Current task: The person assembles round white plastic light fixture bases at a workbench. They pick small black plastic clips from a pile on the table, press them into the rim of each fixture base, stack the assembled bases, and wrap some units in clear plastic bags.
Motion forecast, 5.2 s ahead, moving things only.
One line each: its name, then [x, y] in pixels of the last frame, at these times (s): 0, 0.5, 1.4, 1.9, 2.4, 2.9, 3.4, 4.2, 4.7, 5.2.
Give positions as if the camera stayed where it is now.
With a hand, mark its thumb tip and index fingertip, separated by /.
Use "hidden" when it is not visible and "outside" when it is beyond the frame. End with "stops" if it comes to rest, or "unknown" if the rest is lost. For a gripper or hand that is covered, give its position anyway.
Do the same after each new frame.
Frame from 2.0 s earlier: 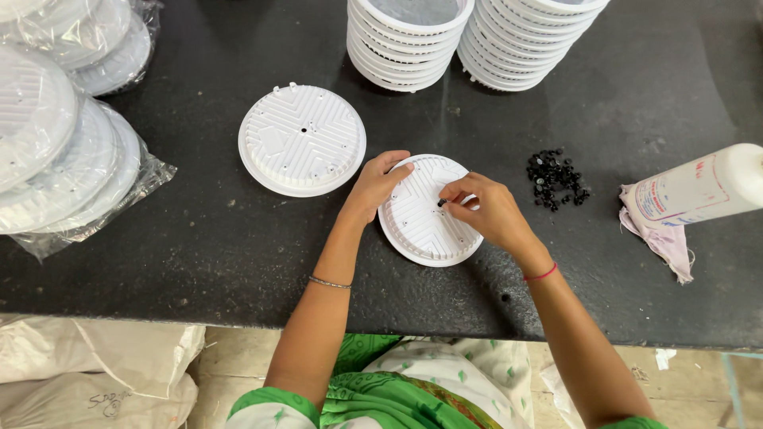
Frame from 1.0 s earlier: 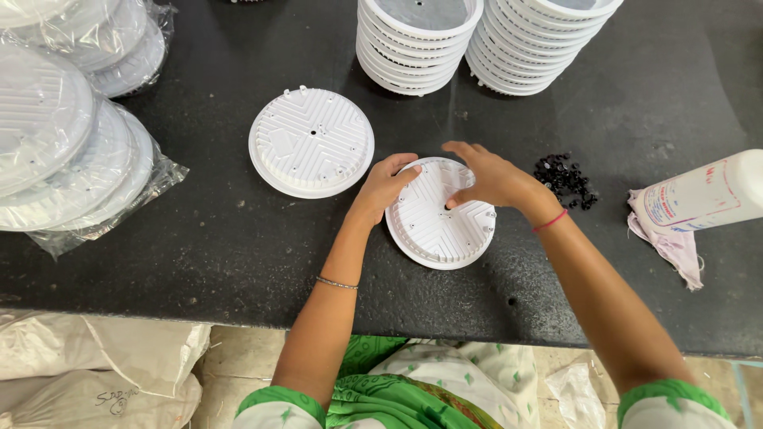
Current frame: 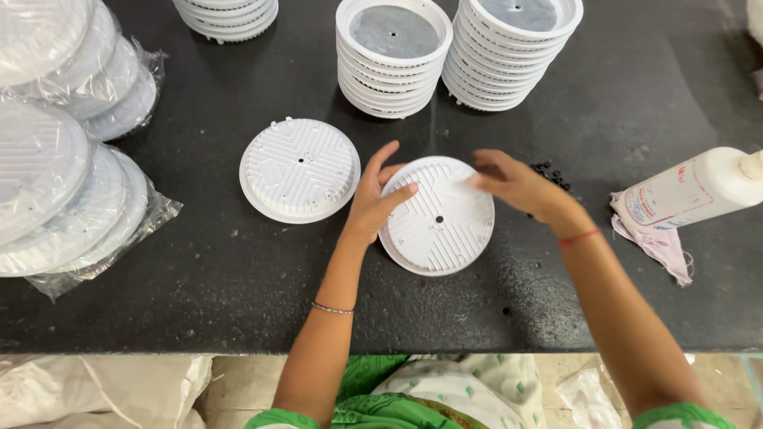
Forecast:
round white plastic fixture base: [436, 216] [445, 137] [388, 16] [394, 29] stops
round white plastic fixture base: [300, 167] [300, 167] [300, 167] [320, 168] [437, 222] stops
small black plastic clip: [439, 219] [431, 155] hidden hidden hidden hidden hidden hidden hidden hidden
left hand: [415, 190]/[396, 145] [335, 154]/[317, 108] [177, 183]/[194, 168] [258, 169]/[257, 156] [384, 210]/[394, 188] [388, 195]/[391, 177] stops
right hand: [470, 189]/[471, 161] [509, 163]/[502, 150] [412, 53]/[393, 43] [378, 160]/[376, 148] [527, 204]/[526, 194] [523, 184]/[523, 180] [469, 207]/[469, 197] [450, 222]/[447, 214] stops

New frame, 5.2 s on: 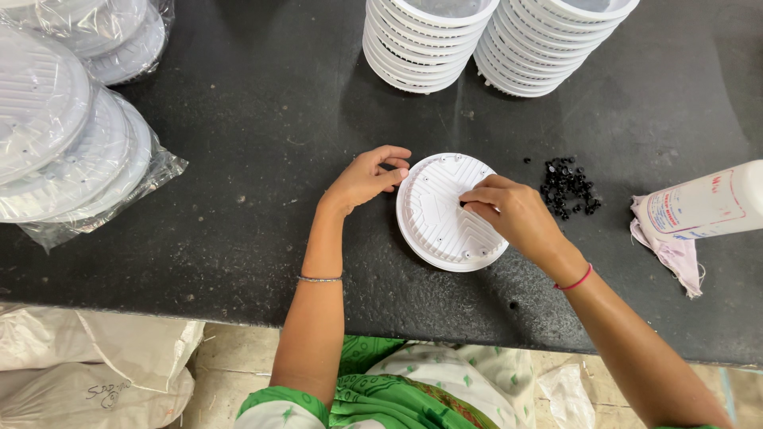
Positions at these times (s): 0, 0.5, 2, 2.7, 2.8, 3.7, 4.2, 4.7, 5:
round white plastic fixture base: [454, 211] [457, 211] [488, 222] [479, 150] [469, 150] [404, 110] [397, 106] [390, 43] outside
small black plastic clip: [463, 204] [463, 204] [497, 216] hidden hidden hidden hidden hidden hidden
left hand: [407, 172]/[407, 155] [407, 173]/[408, 154] [438, 173]/[438, 164] [377, 122]/[427, 109] [375, 125]/[418, 108] [329, 124]/[356, 106] [319, 123]/[347, 104] [290, 117]/[325, 76] [282, 112]/[318, 75]
right hand: [470, 208]/[465, 198] [469, 200]/[465, 168] [562, 233]/[535, 229] [618, 150]/[574, 108] [606, 141]/[560, 103] [435, 211]/[427, 195] [412, 215]/[397, 198] [436, 121]/[420, 105] outside

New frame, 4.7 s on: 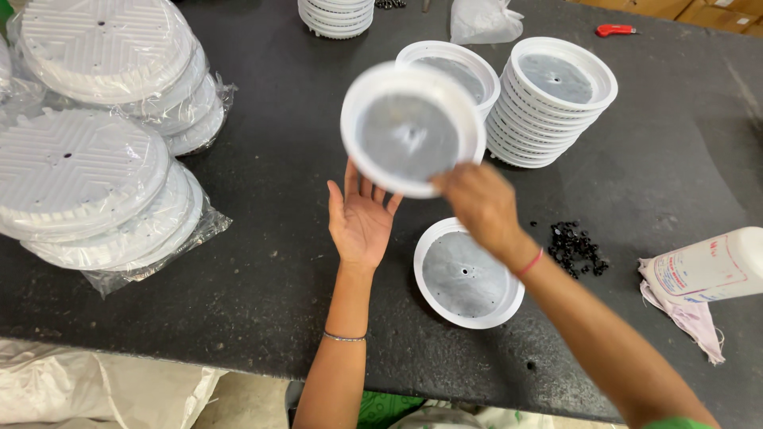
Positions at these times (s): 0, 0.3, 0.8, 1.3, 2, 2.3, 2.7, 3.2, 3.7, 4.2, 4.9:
round white plastic fixture base: [412, 130] [453, 54] [449, 69] [447, 81] stops
round white plastic fixture base: [469, 272] [469, 272] [469, 272] [469, 272] [521, 260] [517, 253] [482, 266] [471, 266] [466, 267] [458, 267] [457, 268]
small black plastic clip: [533, 223] [533, 223] [533, 223] [533, 223] [533, 223] [533, 223] [533, 223] [534, 232] [534, 228] [459, 262] [458, 262]
left hand: [328, 185]/[357, 153] [321, 181]/[351, 152] [325, 182]/[356, 153] [330, 183]/[361, 158] [361, 184]/[393, 169] [407, 193]/[439, 205] [432, 225]/[437, 220] [422, 211]/[435, 219] stops
right hand: [451, 190]/[437, 177] [457, 97]/[456, 87] [456, 105]/[448, 93] [455, 286]/[445, 270] [468, 313]/[461, 296] [528, 276]/[518, 259] [545, 234]/[549, 224] [540, 232]/[540, 227] [536, 232]/[540, 225] [467, 267]/[462, 255] [465, 268]/[462, 255]

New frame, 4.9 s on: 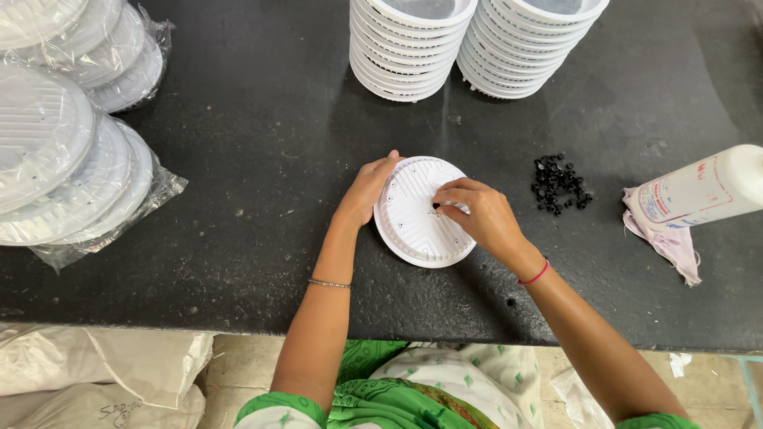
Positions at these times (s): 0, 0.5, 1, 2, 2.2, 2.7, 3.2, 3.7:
round white plastic fixture base: [428, 212] [429, 211] [429, 212] outside outside outside outside outside
stack of white fixture bases: [408, 49] [408, 49] [408, 49] [408, 49] [408, 49] [408, 49] [405, 20] outside
left hand: [394, 153]/[409, 164] [394, 153]/[409, 163] [395, 150]/[412, 162] [327, 123]/[342, 111] [325, 120]/[339, 108] [319, 116]/[334, 105] [327, 115]/[342, 106] [336, 111]/[351, 105]
right hand: [442, 211]/[437, 198] [438, 206]/[428, 144] [436, 210]/[425, 151] outside [419, 5]/outside [410, 10]/outside [399, 90]/[458, 49] [344, 17]/outside

